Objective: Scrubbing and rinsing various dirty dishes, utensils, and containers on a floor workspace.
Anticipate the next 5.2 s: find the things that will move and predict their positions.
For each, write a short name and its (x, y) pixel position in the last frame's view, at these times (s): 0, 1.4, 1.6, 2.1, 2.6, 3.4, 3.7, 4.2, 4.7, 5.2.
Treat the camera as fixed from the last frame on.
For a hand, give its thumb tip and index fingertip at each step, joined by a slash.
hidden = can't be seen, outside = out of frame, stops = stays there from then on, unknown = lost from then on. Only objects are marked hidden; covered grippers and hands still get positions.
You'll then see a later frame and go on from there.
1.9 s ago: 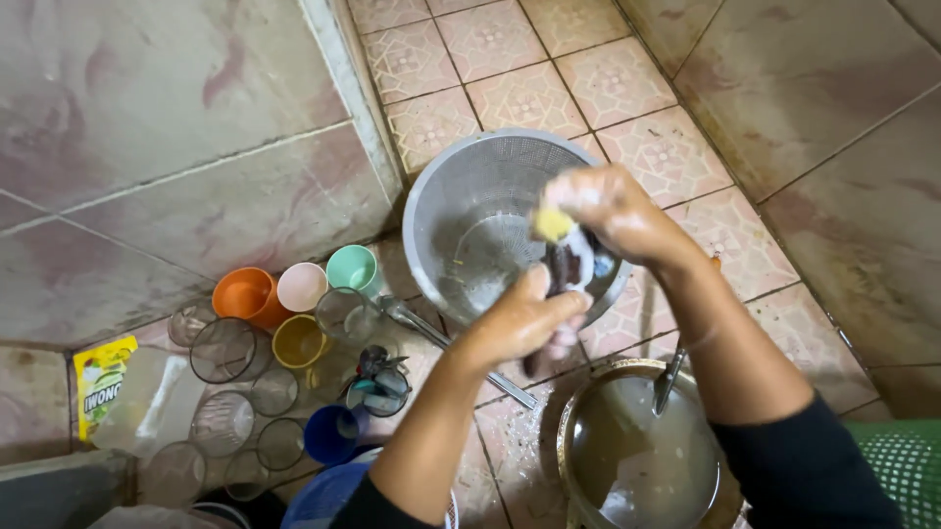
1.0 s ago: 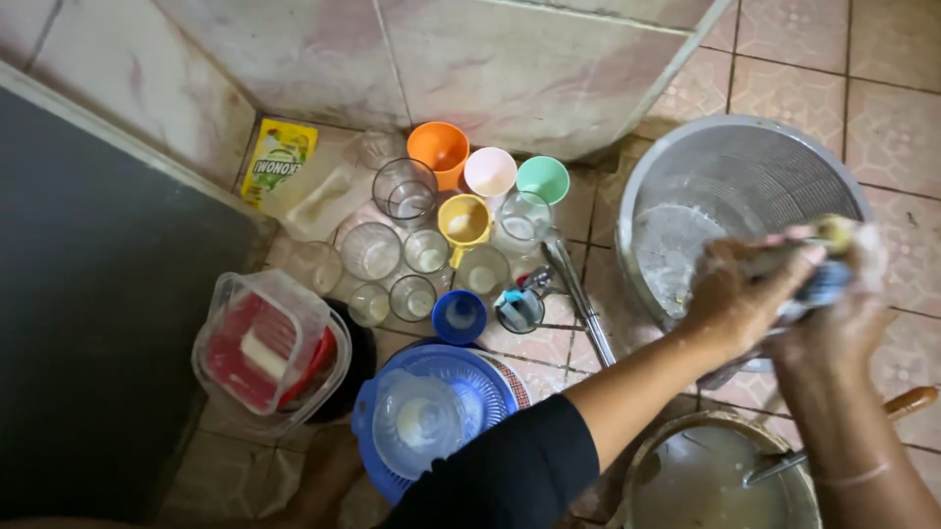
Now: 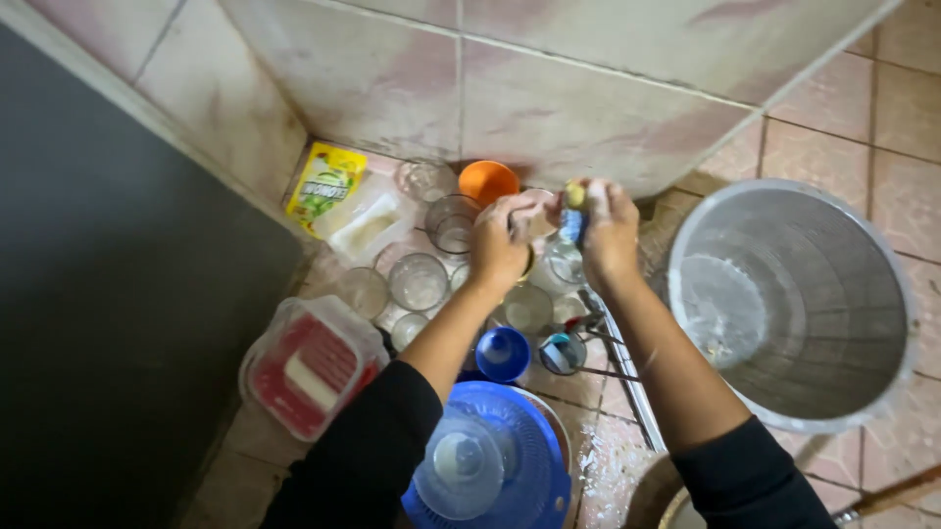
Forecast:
yellow and blue sponge: (572, 215) hidden hidden (394, 164) (678, 312) (790, 324) (787, 328) (730, 258) (754, 320) (724, 323)
short dark flat utensil: (519, 223) (504, 244) stops
metal tongs: (620, 360) (620, 360) (620, 360) (632, 410) (747, 419) (739, 375) (724, 378) (680, 339) (732, 402) (790, 412)
left hand: (525, 216)/(527, 200) (356, 226)/(342, 207) (355, 235)/(339, 214) (399, 173)/(377, 163) (685, 280)/(693, 272) (800, 352)/(794, 307) (797, 343)/(793, 306) (739, 256)/(735, 232) (727, 282)/(734, 263) (711, 303)/(724, 293)
right hand: (594, 182)/(576, 182) (653, 322)/(657, 318) (604, 388)/(606, 376) (616, 424)/(613, 396) (765, 441)/(724, 428) (789, 405)/(755, 371) (710, 407)/(692, 399) (667, 464)/(653, 448) (734, 408)/(707, 392) (755, 415)/(835, 406)

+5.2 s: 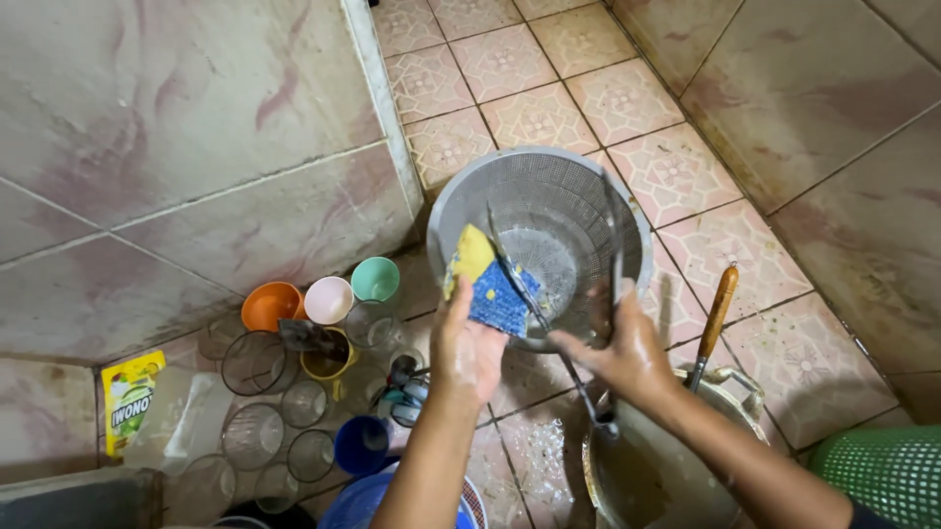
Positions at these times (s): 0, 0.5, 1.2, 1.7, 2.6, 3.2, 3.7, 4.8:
yellow and blue sponge: (490, 285) (484, 278) (453, 266) (481, 249) (539, 188) (462, 170) (497, 209) (501, 247)
metal tongs: (576, 316) (547, 362) (549, 358) (556, 353) (597, 313) (613, 301) (584, 310) (597, 293)
left hand: (463, 280)/(480, 261) (503, 298)/(491, 268) (390, 271)/(447, 236) (477, 285)/(472, 278) (510, 214)/(513, 212) (463, 185)/(455, 185) (506, 229)/(515, 220) (513, 244)/(499, 230)
right hand: (557, 336)/(596, 291) (545, 383)/(532, 342) (552, 403)/(548, 380) (555, 384)/(556, 348) (582, 336)/(589, 356) (597, 322)/(579, 351) (582, 356)/(586, 356) (640, 329)/(567, 356)

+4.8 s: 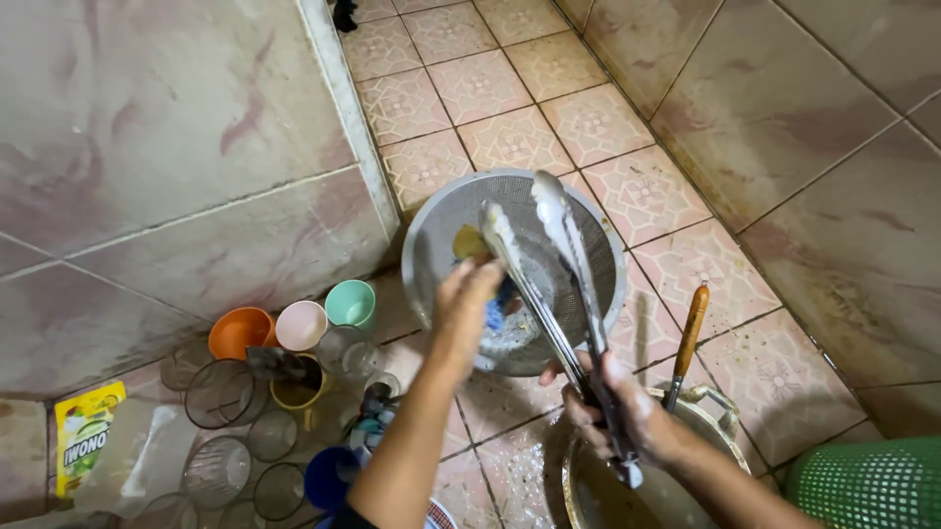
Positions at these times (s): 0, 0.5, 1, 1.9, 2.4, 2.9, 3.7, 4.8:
yellow and blue sponge: (481, 273) (513, 262) (519, 263) (521, 247) (516, 242) (514, 238) (523, 239) (457, 227)
metal tongs: (570, 323) (542, 362) (540, 365) (545, 360) (544, 362) (543, 362) (545, 365) (554, 369)
left hand: (492, 270)/(479, 256) (523, 268)/(537, 261) (516, 245)/(539, 264) (523, 252)/(547, 257) (521, 255)/(540, 258) (527, 250)/(540, 242) (527, 251)/(548, 253) (463, 242)/(446, 201)
right hand: (616, 357)/(547, 383) (550, 398)/(543, 415) (545, 408)/(540, 429) (551, 401)/(543, 424) (549, 404)/(542, 429) (548, 404)/(541, 432) (552, 405)/(545, 430) (561, 403)/(554, 426)

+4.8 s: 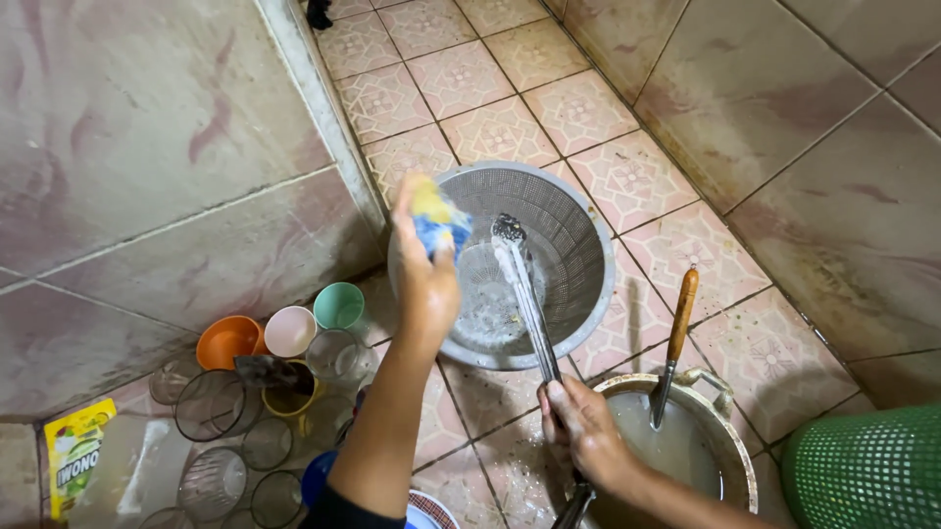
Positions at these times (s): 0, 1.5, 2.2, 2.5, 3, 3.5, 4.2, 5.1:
yellow and blue sponge: (437, 219) (468, 237) (457, 286) (430, 275) (396, 255) (439, 257) (420, 222) (294, 220)
metal tongs: (544, 357) (519, 367) (607, 307) (580, 331) (500, 373) (514, 364) (538, 372) (567, 313)
left hand: (444, 234)/(424, 192) (469, 235)/(466, 233) (392, 279)/(448, 242) (378, 273)/(408, 230) (406, 255)/(409, 240) (450, 268)/(453, 241) (427, 243)/(431, 225) (317, 239)/(295, 216)
right hand: (553, 391)/(546, 414) (528, 381)/(525, 407) (650, 285)/(644, 293) (633, 335)/(636, 325) (555, 438)/(547, 388) (528, 388)/(518, 397) (555, 396)/(549, 407) (548, 349)/(535, 358)

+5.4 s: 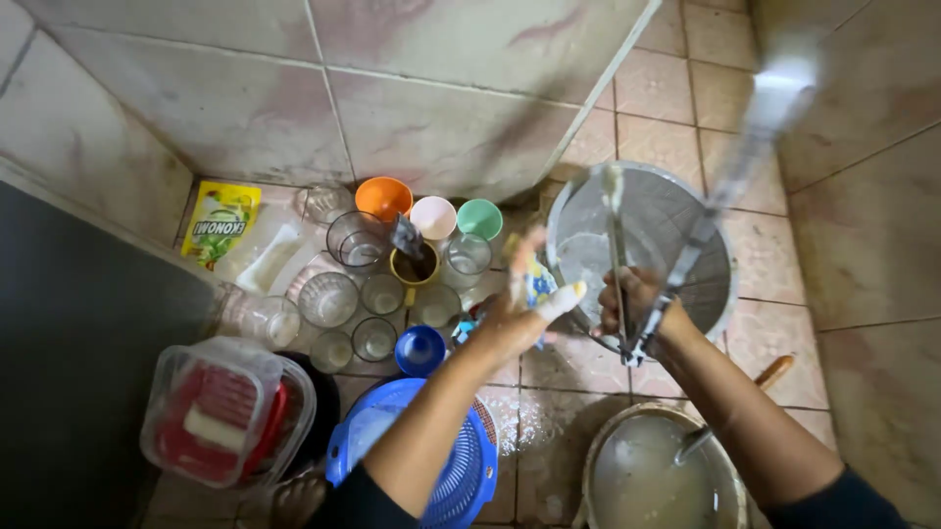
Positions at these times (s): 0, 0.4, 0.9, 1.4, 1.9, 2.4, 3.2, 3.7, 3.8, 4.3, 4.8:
yellow and blue sponge: (535, 282) (546, 258) (504, 241) (470, 245) (463, 243) (454, 255) (544, 270) (370, 275) (338, 273) (237, 285) (203, 192)
metal tongs: (665, 250) (609, 242) (545, 278) (476, 281) (467, 280) (447, 292) (504, 248) (531, 236) (503, 215) (338, 176) (340, 179)
left hand: (579, 289)/(538, 228) (594, 310)/(565, 243) (550, 272)/(559, 230) (432, 221)/(458, 237) (414, 220)/(440, 236) (363, 240)/(407, 232) (504, 251)/(528, 254) (407, 265)/(404, 247) (359, 271)/(355, 256) (197, 283)/(210, 271) (247, 198)/(224, 173)
right hand: (623, 269)/(608, 280) (591, 289)/(592, 308) (577, 320)/(558, 336) (581, 394)/(577, 357) (586, 393)/(596, 357) (553, 410)/(558, 361) (546, 370)/(560, 346) (552, 241)/(540, 220) (519, 216)/(502, 199) (335, 181)/(342, 173) (420, 246)/(380, 216)

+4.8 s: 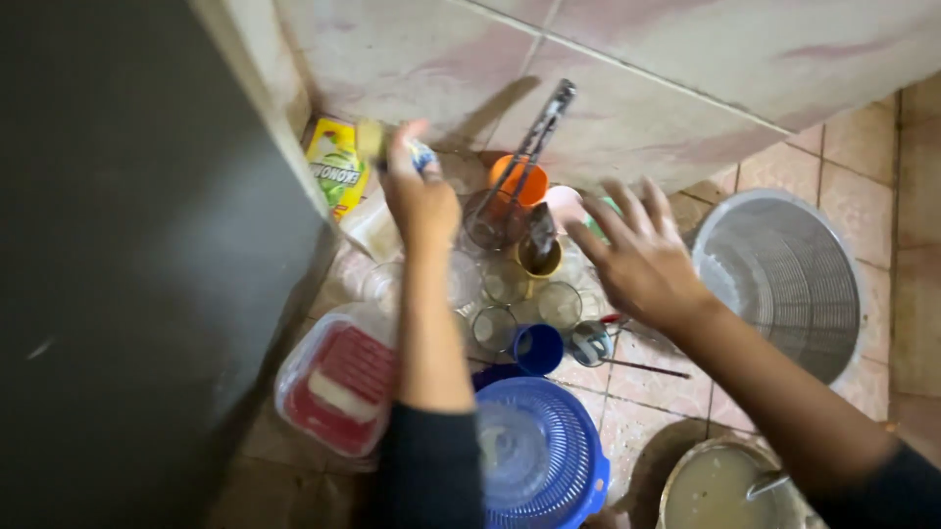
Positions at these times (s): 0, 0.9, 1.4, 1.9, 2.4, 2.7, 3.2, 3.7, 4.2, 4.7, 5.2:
yellow and blue sponge: (394, 148) (379, 159) (373, 163) (437, 179) (635, 281) (765, 325) (761, 422) (750, 452) (736, 450) (722, 447) (734, 434)
gray plastic colander basket: (776, 291) (782, 319) (922, 253) (892, 283) outside (893, 271) outside stops
metal cooking pot with handles: (728, 497) (728, 497) (728, 497) (728, 497) (728, 497) (728, 497) (728, 497) outside (704, 486) (727, 487) (731, 462)
slotted spatula with wooden handle: (779, 479) (779, 479) (779, 479) (779, 479) (779, 479) (779, 479) (779, 479) outside outside outside (791, 517)
left hand: (434, 165)/(416, 133) (334, 183)/(341, 142) (377, 161)/(387, 116) (440, 194)/(428, 156) (641, 302)/(627, 253) (777, 354)/(745, 329) (780, 438)/(749, 415) (768, 473)/(734, 442) (756, 470)/(722, 443) (742, 466)/(708, 442) (746, 456)/(728, 436)
right hand: (606, 258)/(573, 217) (806, 424)/(804, 402) (906, 336)/(915, 325) (840, 334)/(838, 324) (927, 375)/(931, 373) (806, 322)/(807, 306) (814, 503)/(826, 466) (758, 524)/(760, 511) (743, 512)/(733, 512) (757, 523)/(743, 522) (792, 488)/(802, 490)

